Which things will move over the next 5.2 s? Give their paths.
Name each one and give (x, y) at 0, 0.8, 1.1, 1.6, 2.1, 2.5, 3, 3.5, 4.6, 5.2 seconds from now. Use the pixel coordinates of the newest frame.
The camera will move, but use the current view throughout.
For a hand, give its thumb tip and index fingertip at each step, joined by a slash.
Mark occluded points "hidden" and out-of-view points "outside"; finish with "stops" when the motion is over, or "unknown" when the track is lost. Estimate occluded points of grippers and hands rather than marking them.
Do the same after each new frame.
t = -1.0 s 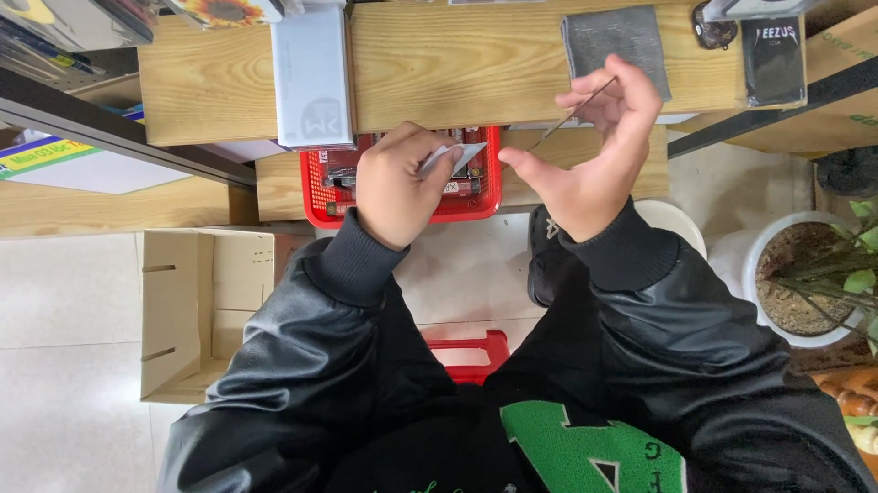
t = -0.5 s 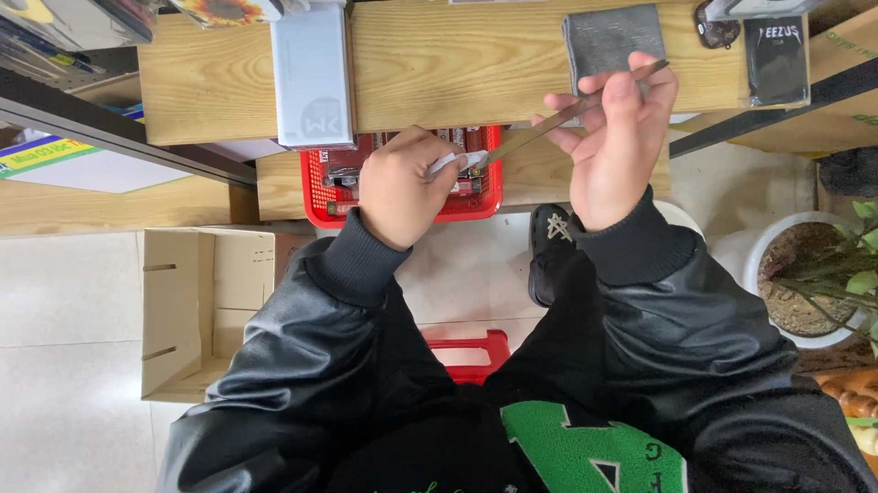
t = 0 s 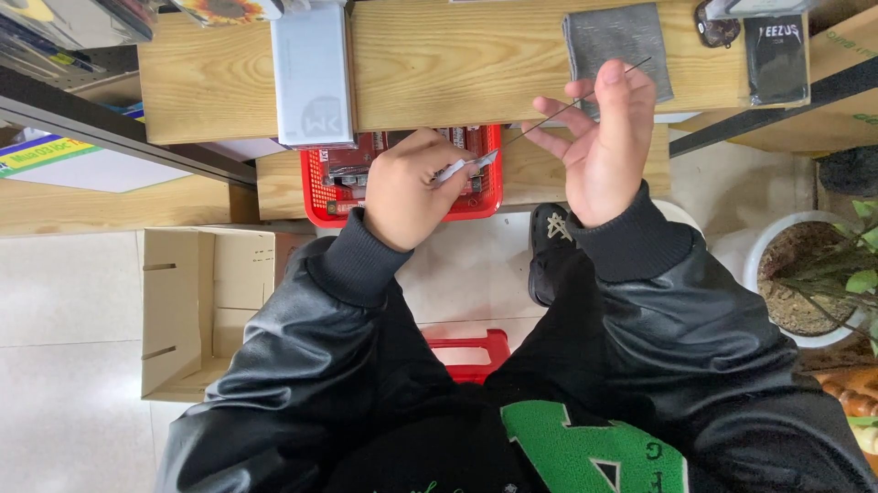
black glass screen protector: (573, 105) (485, 145) (473, 140) (478, 138) hidden hidden hidden hidden hidden hidden
white paper sleeve with logo: (464, 167) (458, 208) (458, 208) (462, 213) (462, 212) (462, 211) (472, 198) (470, 206) (454, 172) (470, 186)
left hand: (468, 164)/(470, 168) (471, 154)/(470, 167) (462, 146)/(466, 158) (467, 145)/(473, 151) (471, 145)/(474, 151) (470, 145)/(474, 150) (484, 163)/(485, 152) (484, 163)/(485, 156) (408, 121)/(420, 148) (445, 134)/(437, 162)
right hand: (613, 65)/(604, 82) (509, 134)/(531, 72) (483, 168)/(496, 98) (474, 185)/(486, 117) (477, 186)/(481, 140) (474, 184)/(477, 143) (483, 174)/(489, 133) (487, 169)/(490, 143) (443, 205)/(436, 213) (470, 162)/(465, 169)

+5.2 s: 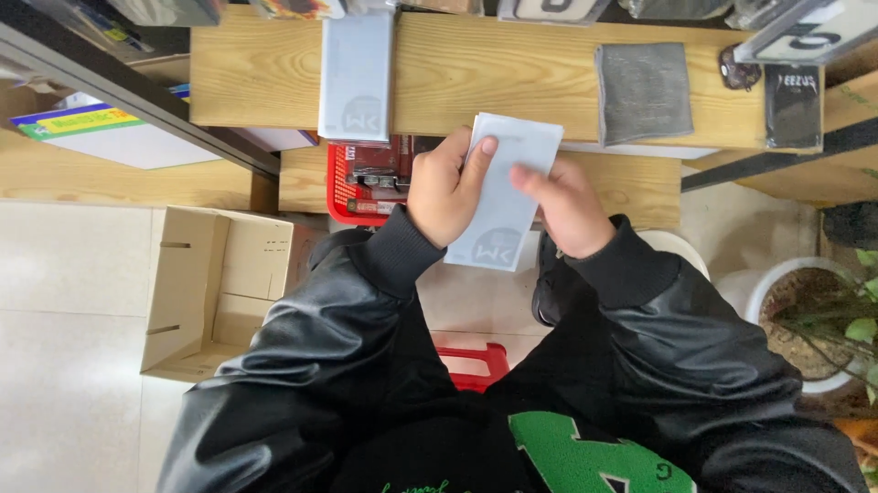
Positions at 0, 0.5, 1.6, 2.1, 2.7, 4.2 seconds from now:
white paper sleeve with logo: (503, 192) (509, 210) (444, 218) (434, 161) (356, 80) (423, 111)
stack of white paper sleeves: (357, 78) (357, 78) (357, 78) (357, 78) (357, 78) (429, 118)
left hand: (486, 140)/(474, 166) (497, 152)/(490, 176) (422, 144)/(426, 170) (424, 172)/(400, 138) (338, 84)/(338, 60) (446, 153)/(404, 111)
right hand: (507, 168)/(500, 175) (504, 188)/(493, 188) (447, 252)/(453, 281) (466, 247)/(474, 271) (469, 265)/(468, 277) (504, 203)/(493, 182)

